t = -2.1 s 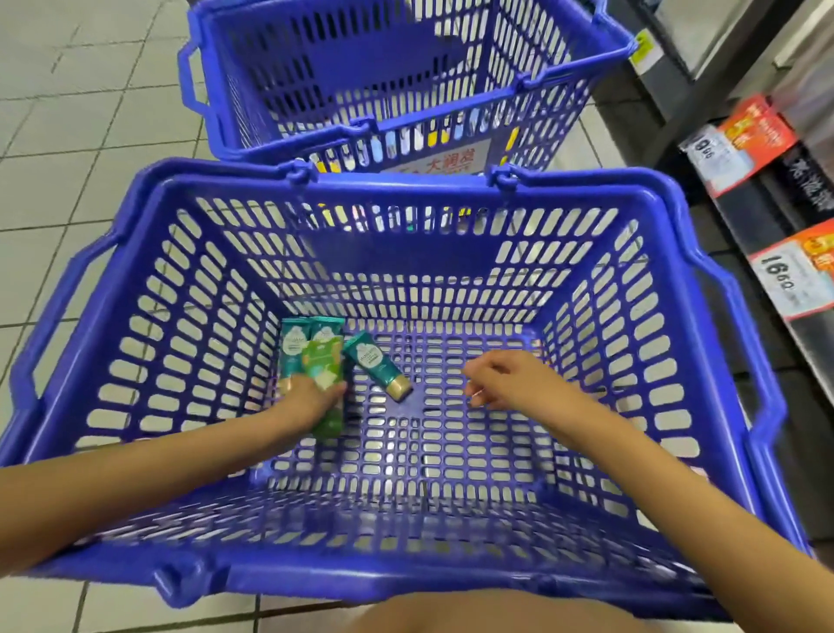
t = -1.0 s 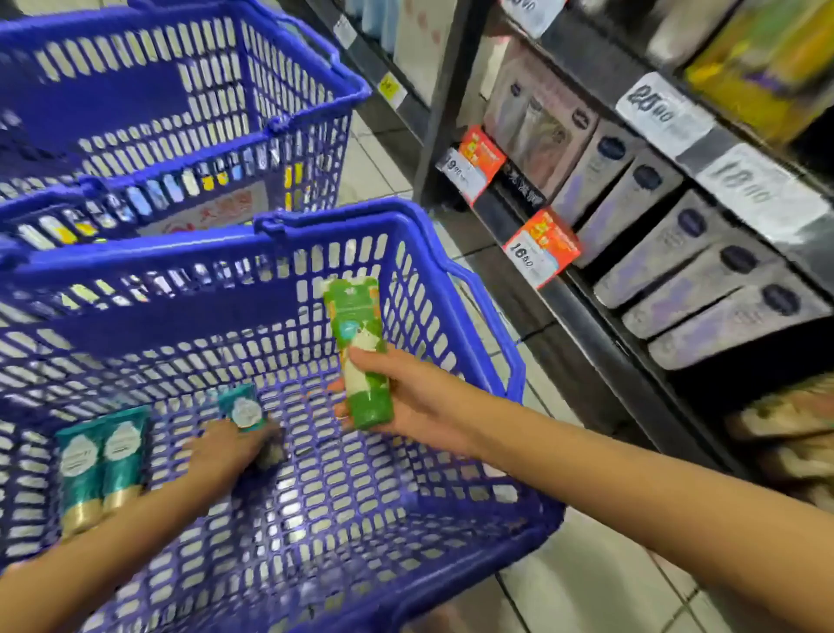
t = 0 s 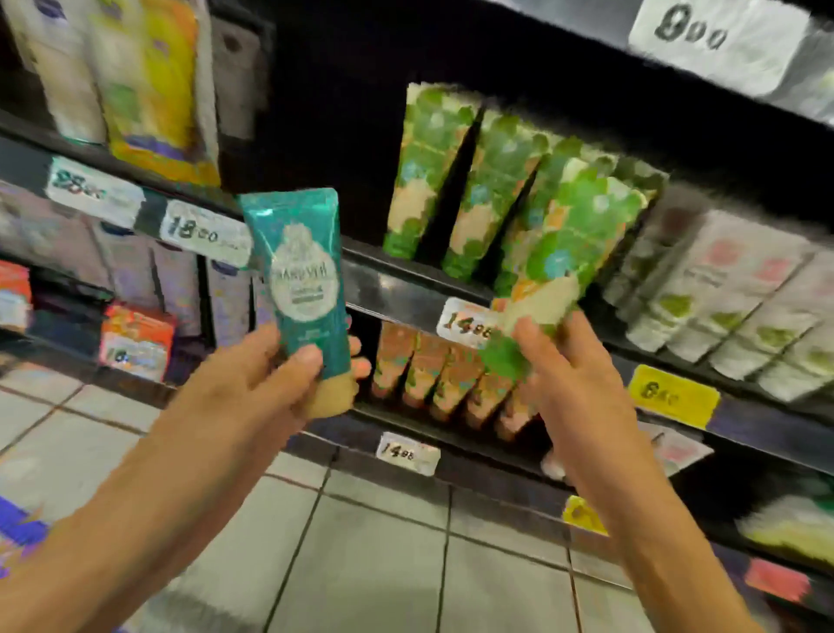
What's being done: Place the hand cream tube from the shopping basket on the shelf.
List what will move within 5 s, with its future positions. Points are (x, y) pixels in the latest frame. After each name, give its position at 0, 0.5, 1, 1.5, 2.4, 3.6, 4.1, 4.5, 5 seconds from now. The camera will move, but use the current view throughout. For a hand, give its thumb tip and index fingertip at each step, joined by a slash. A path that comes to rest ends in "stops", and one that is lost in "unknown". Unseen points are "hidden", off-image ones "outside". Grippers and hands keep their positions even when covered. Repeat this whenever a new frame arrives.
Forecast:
green patterned hand cream tube: (563, 261) (617, 238) (612, 236) (605, 247) (605, 247) (605, 247) (605, 247) (605, 247) hidden
teal hand cream tube with gold cap: (305, 298) (333, 309) (352, 328) (336, 78) outside outside outside outside hidden
left hand: (329, 407)/(353, 387) (339, 368)/(355, 332) (366, 383)/(377, 340) (382, 220)/(353, 159) outside unknown
right hand: (525, 317)/(501, 290) (556, 285)/(595, 284) (557, 281)/(599, 270) (353, 230)/(345, 191) outside outside outside outside outside

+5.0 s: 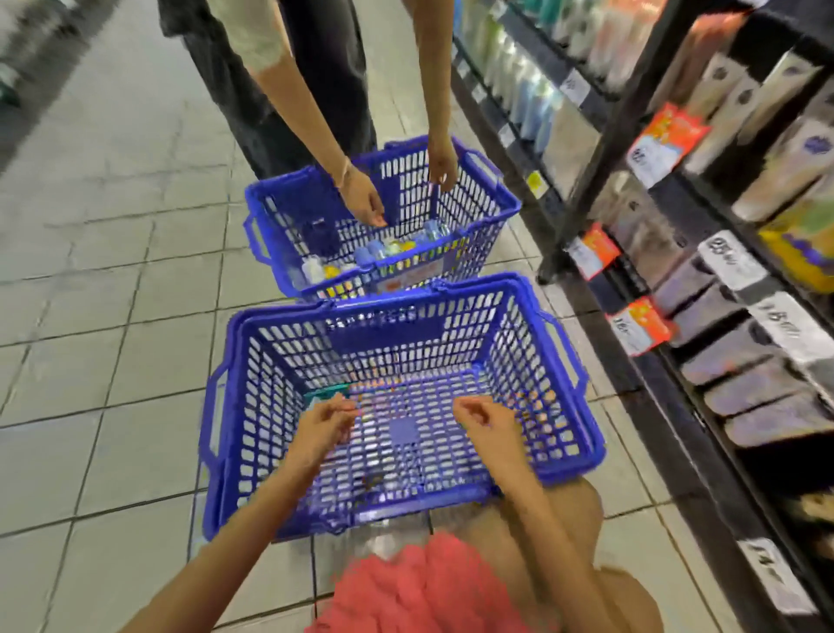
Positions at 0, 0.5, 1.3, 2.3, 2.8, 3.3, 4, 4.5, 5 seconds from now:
teal hand cream tube with gold cap: (314, 399) (314, 399) (327, 413) (320, 424) (316, 428) (359, 381) hidden hidden hidden
teal hand cream tube with gold cap: (336, 393) (336, 393) (336, 393) (336, 393) (325, 401) (397, 339) hidden hidden hidden
left hand: (351, 422)/(357, 418) (339, 433)/(326, 439) (342, 439)/(339, 438) (336, 452)/(337, 444) (335, 460)/(331, 455) (375, 412)/(375, 402) outside unknown
right hand: (455, 414)/(455, 410) (423, 449)/(419, 452) (421, 457)/(413, 461) (372, 434)/(366, 446) (347, 433)/(364, 432) (409, 375)/(408, 374) unknown

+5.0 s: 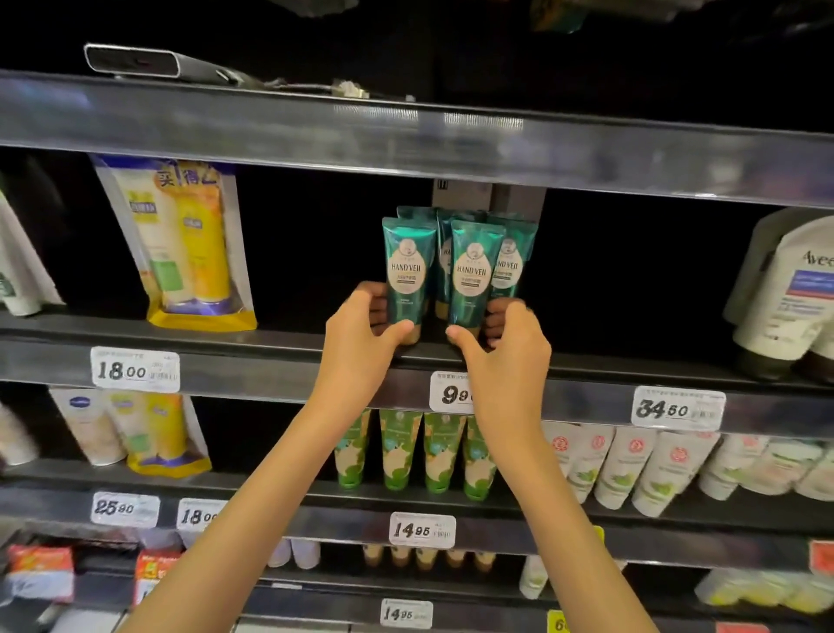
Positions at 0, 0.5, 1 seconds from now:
teal hand cream tube with gold cap: (407, 275) (420, 271) (423, 269)

